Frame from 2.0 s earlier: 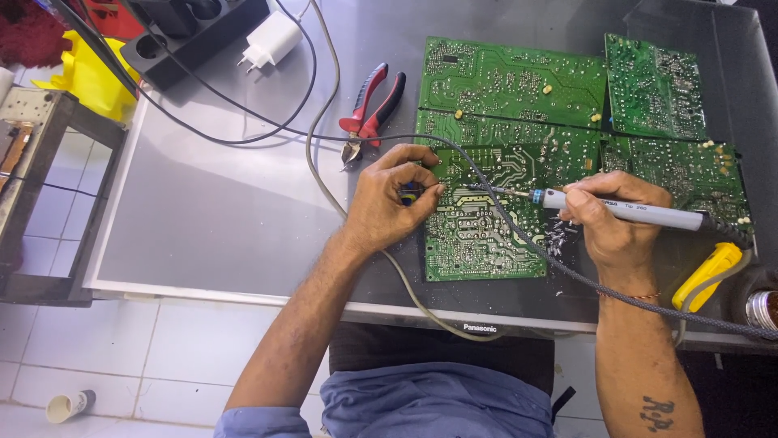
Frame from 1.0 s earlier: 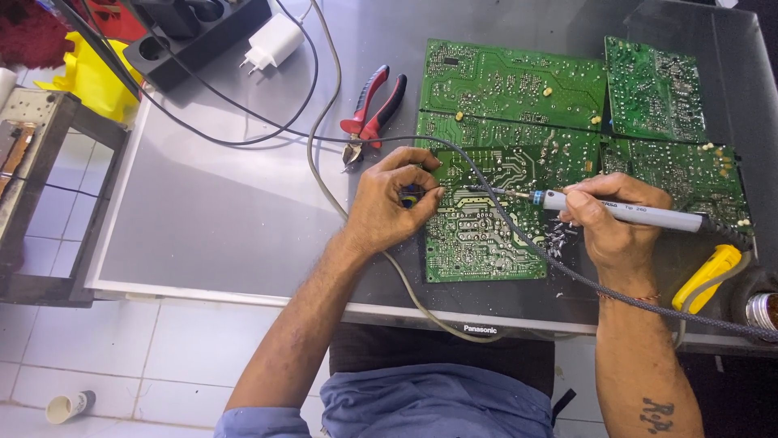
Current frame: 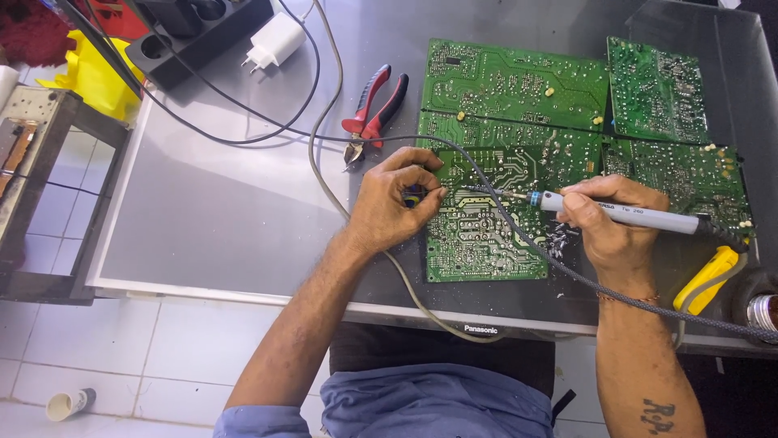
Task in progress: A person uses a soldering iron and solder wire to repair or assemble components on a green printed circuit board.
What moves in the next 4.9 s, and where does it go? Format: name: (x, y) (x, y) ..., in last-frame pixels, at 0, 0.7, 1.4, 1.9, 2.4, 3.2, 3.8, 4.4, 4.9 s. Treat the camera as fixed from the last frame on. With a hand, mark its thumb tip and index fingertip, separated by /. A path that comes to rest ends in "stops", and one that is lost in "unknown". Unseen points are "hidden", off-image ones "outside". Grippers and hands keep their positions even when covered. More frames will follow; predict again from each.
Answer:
grey soldering iron: (603, 211) (605, 210) (624, 209) (623, 211) (635, 207) stops
left hand: (444, 192)/(438, 194) (443, 191)/(437, 193) (445, 190)/(441, 188) (460, 202)/(455, 195) (467, 196)/(462, 188) (476, 188)/(473, 181) stops
right hand: (569, 193)/(568, 189) (572, 193)/(570, 188) (594, 189)/(594, 190) (592, 192)/(587, 191) (604, 187)/(600, 186) stops

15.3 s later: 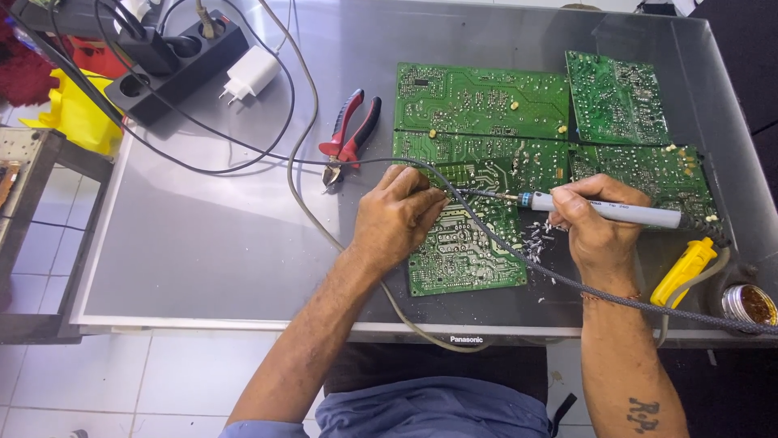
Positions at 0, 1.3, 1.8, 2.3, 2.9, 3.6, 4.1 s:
grey soldering iron: (588, 208) (589, 208) (589, 208) (589, 207) (588, 208) (582, 206) (614, 197)
left hand: (447, 200)/(442, 195) (440, 194)/(433, 185) (440, 194)/(436, 187) (437, 194)/(432, 185) (426, 198)/(430, 191) (429, 196)/(431, 187) (423, 187)/(422, 176)
right hand: (561, 193)/(554, 192) (560, 191)/(555, 192) (560, 192)/(555, 193) (561, 190)/(556, 192) (560, 191)/(554, 194) (551, 187)/(548, 190) (586, 178)/(588, 183)

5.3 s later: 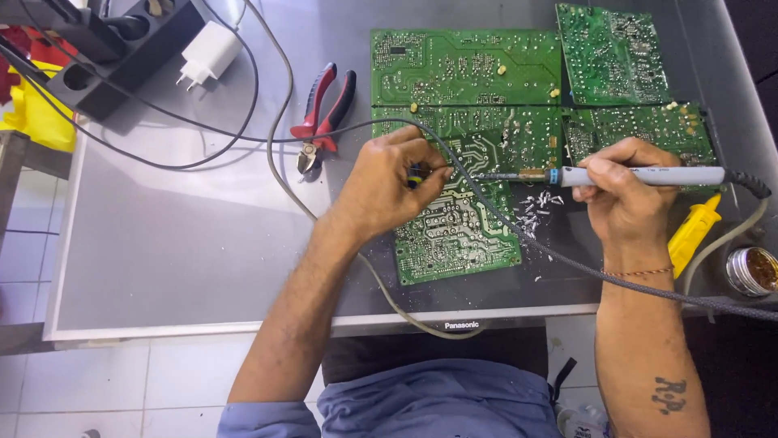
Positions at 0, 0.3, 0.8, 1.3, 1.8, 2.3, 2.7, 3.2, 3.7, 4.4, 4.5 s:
left hand: (447, 169)/(444, 173) (451, 194)/(447, 188) (445, 184)/(436, 180) (449, 180)/(443, 184) (451, 182)/(447, 186) stops
right hand: (595, 166)/(587, 165) (587, 168)/(583, 166) (588, 166)/(583, 167) (581, 163)/(581, 166) stops

